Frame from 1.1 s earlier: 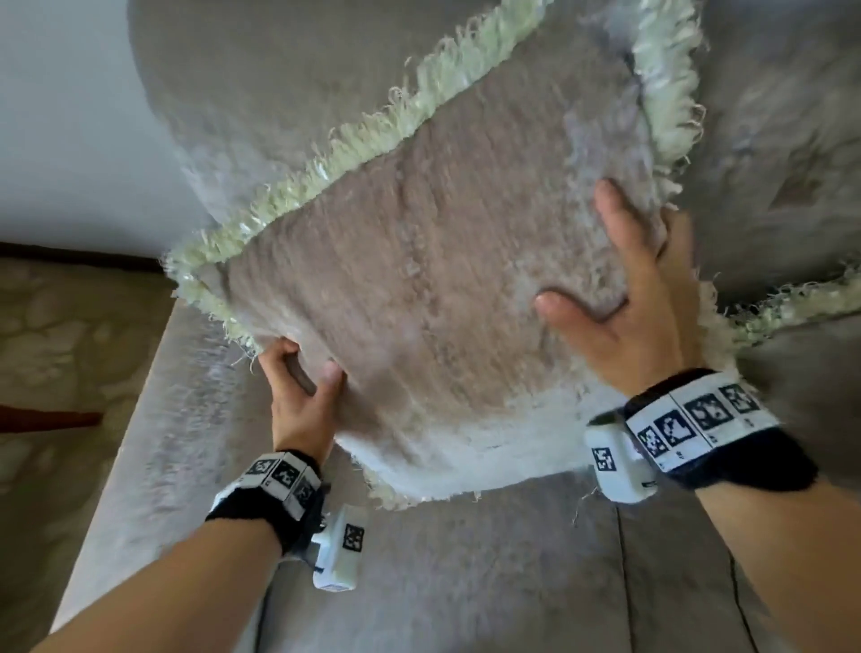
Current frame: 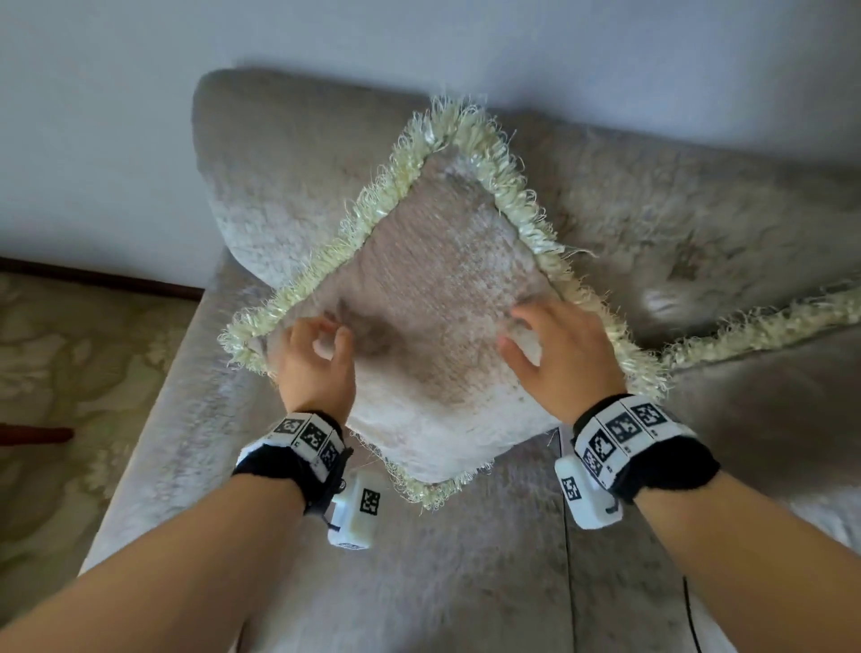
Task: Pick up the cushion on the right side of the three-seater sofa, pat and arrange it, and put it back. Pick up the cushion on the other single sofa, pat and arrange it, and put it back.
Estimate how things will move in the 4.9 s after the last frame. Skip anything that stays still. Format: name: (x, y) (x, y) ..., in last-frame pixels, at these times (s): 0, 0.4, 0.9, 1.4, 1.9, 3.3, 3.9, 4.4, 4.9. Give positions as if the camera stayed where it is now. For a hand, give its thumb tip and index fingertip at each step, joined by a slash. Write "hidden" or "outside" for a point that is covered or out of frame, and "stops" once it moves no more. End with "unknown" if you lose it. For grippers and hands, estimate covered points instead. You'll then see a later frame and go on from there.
left hand: (342, 328)/(338, 330) (259, 412)/(256, 372) unknown
right hand: (499, 338)/(510, 318) (453, 396)/(459, 336) unknown

